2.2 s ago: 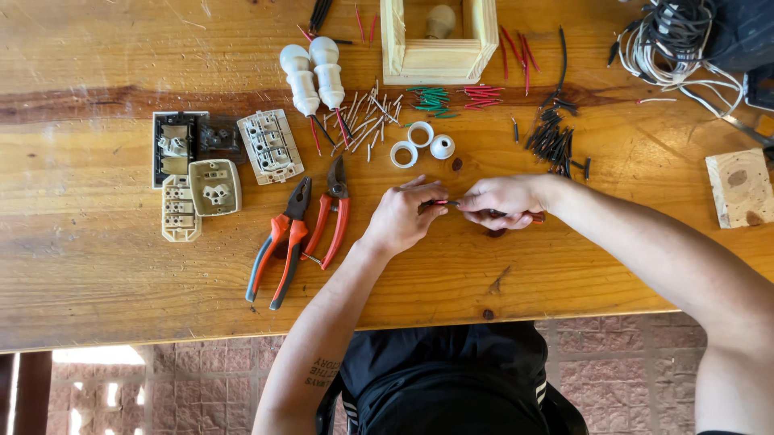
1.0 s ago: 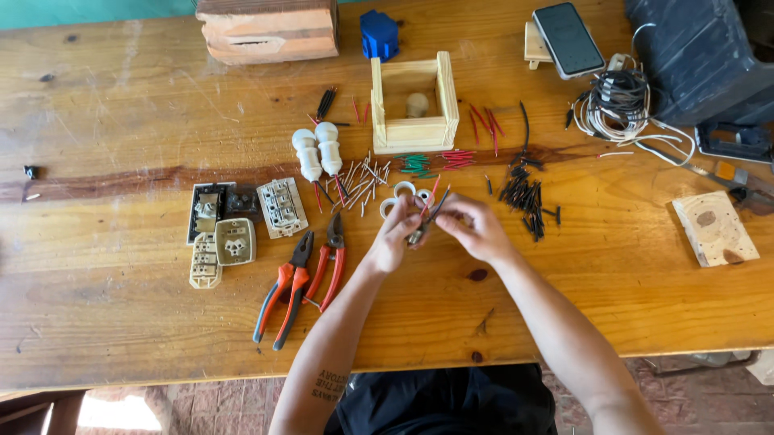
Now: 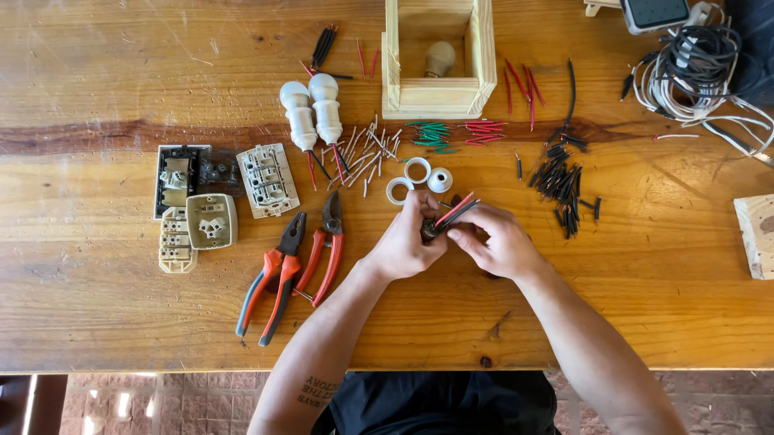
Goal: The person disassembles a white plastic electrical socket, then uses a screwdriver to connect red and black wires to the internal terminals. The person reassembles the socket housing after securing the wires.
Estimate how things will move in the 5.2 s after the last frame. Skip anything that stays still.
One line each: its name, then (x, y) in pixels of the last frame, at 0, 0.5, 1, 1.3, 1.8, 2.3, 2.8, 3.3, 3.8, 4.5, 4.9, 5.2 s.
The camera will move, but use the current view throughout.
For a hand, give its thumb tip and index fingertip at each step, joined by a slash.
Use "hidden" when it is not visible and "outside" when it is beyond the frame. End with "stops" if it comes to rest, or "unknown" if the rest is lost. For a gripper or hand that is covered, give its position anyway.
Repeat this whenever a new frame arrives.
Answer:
left hand: (442, 234)/(434, 206) (447, 242)/(445, 207) (448, 245)/(449, 210) (449, 251)/(454, 209) (452, 256)/(455, 188) (447, 232)/(449, 219) (446, 231)/(444, 220) (448, 228)/(446, 223) (449, 228)/(443, 225) (448, 231)/(449, 218) stops
right hand: (452, 223)/(447, 219) (446, 237)/(440, 228) (447, 244)/(441, 233) (448, 244)/(449, 235) (453, 245)/(448, 237) (486, 228)/(484, 207) (518, 231)/(515, 214) (511, 236)/(510, 221) (508, 227)/(508, 237) (506, 234)/(509, 222) (504, 225)/(501, 230) (495, 233)/(505, 238)

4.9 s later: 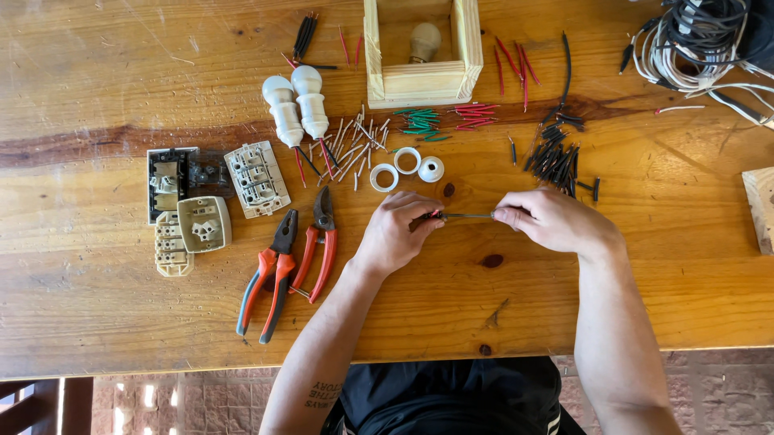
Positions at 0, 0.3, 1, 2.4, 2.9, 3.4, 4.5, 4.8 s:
red-handled screwdriver: (489, 216) (493, 221) (472, 223) (478, 185) (471, 201) (463, 220) stops
metal socket core with red and black wires: (431, 216) (429, 219) (432, 217) (384, 218) (392, 224) (409, 212) stops
white domed socket cap: (431, 169) (431, 169) (431, 169) (431, 169) (430, 170) (468, 163) (447, 189) (445, 189)
left hand: (441, 220)/(441, 210) (439, 223)/(440, 211) (443, 222)/(439, 215) (393, 209)/(397, 200) (395, 188)/(415, 206) (421, 208)/(429, 200) (418, 204)/(413, 200) (417, 204)/(410, 202)
right hand: (497, 213)/(495, 218) (488, 222)/(499, 226) (472, 217)/(488, 236) (459, 193)/(481, 173) (427, 194)/(430, 156) (481, 168)/(476, 143) (453, 192)/(446, 170) (448, 203)/(449, 171)

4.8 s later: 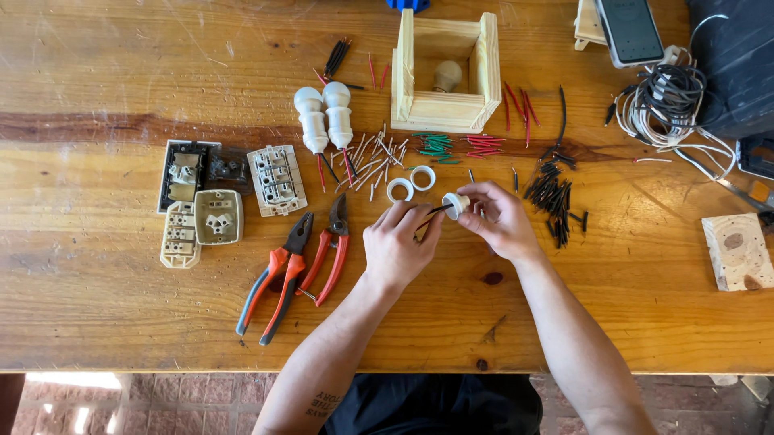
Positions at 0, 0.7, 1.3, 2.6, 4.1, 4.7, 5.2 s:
metal socket core with red and black wires: (431, 215) (423, 226) (445, 223) (442, 218) (445, 212) (435, 216) (432, 214)
white domed socket cap: (456, 205) (461, 212) (472, 205) (456, 212) (461, 204) (453, 214) (450, 212)
left hand: (437, 213)/(432, 210) (432, 231)/(429, 203) (455, 234)/(446, 212) (454, 228)/(444, 207) (446, 230)/(443, 202) stops
right hand: (460, 217)/(462, 189) (457, 229)/(458, 199) (483, 206)/(468, 191) (457, 229)/(455, 198) (458, 219)/(455, 190) (466, 206)/(457, 199) (460, 206)/(456, 201)

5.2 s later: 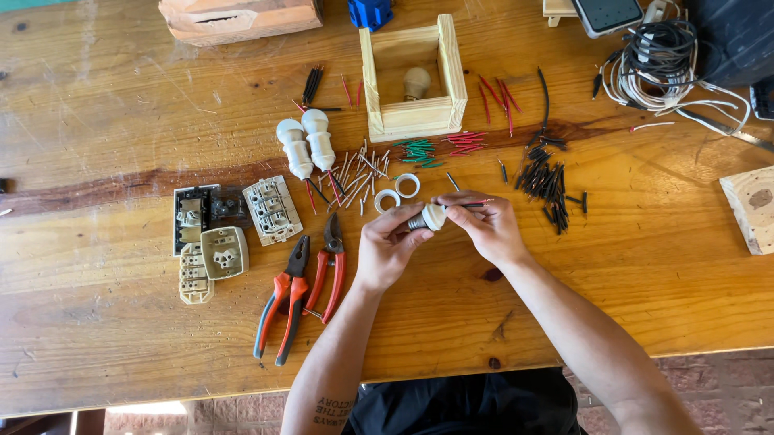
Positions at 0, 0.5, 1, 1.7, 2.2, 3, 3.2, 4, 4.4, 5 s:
metal socket core with red and black wires: (417, 221) (412, 220) (415, 222) (422, 218) (425, 222) (351, 199) (370, 203) (429, 218) (439, 222) (441, 228)
white domed socket cap: (434, 216) (430, 215) (434, 217) (440, 214) (441, 217) (355, 212) (371, 214) (413, 222) (421, 227) (427, 231)
white plastic socket ring: (408, 185) (408, 185) (408, 185) (408, 185) (408, 185) (408, 185) (408, 185) (457, 211) (494, 216) (475, 228)
left hand: (428, 233)/(420, 207) (424, 231)/(418, 204) (427, 233)/(423, 208) (426, 233)/(416, 206) (429, 236)/(420, 208) (367, 219)/(359, 189) (379, 221)/(367, 188) (422, 237)/(419, 205) (434, 249)/(425, 206) (433, 243)/(433, 210)
right hand: (442, 209)/(438, 205) (451, 210)/(447, 205) (456, 206)/(449, 211) (442, 229)/(440, 201) (442, 231)/(440, 201) (433, 209)/(431, 191) (415, 206)/(406, 172) (455, 231)/(446, 202) (481, 225)/(469, 221) (445, 238)/(442, 214)

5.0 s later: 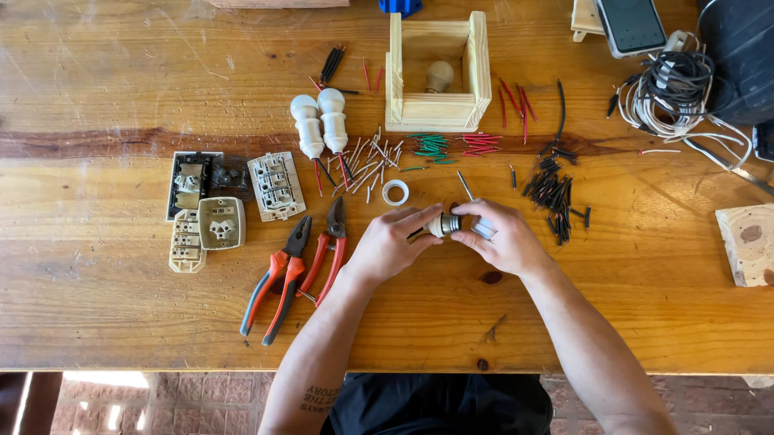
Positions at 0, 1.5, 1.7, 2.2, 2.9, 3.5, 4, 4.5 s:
metal socket core with red and black wires: (450, 224) (449, 222) (451, 224) (447, 217) (444, 224) (447, 225) (464, 205) (449, 226)
white domed socket cap: (435, 225) (436, 224) (436, 224) (432, 220) (435, 224) (439, 226) (462, 205) (445, 225)
white plastic socket ring: (483, 228) (480, 229) (485, 227) (474, 216) (451, 224) (454, 225) (476, 206) (458, 228)
left hand: (439, 238)/(444, 205) (437, 236)/(443, 206) (441, 240)/(446, 205) (435, 237)/(433, 201) (437, 240)/(442, 207) (444, 236)/(447, 213) (421, 211)/(423, 212) (451, 232)/(455, 209)
right hand: (452, 234)/(453, 209) (453, 228)/(445, 205) (457, 234)/(454, 201) (463, 227)/(468, 191) (449, 239)/(449, 209) (448, 235)/(446, 207) (468, 220)/(478, 192) (461, 219)/(453, 236)

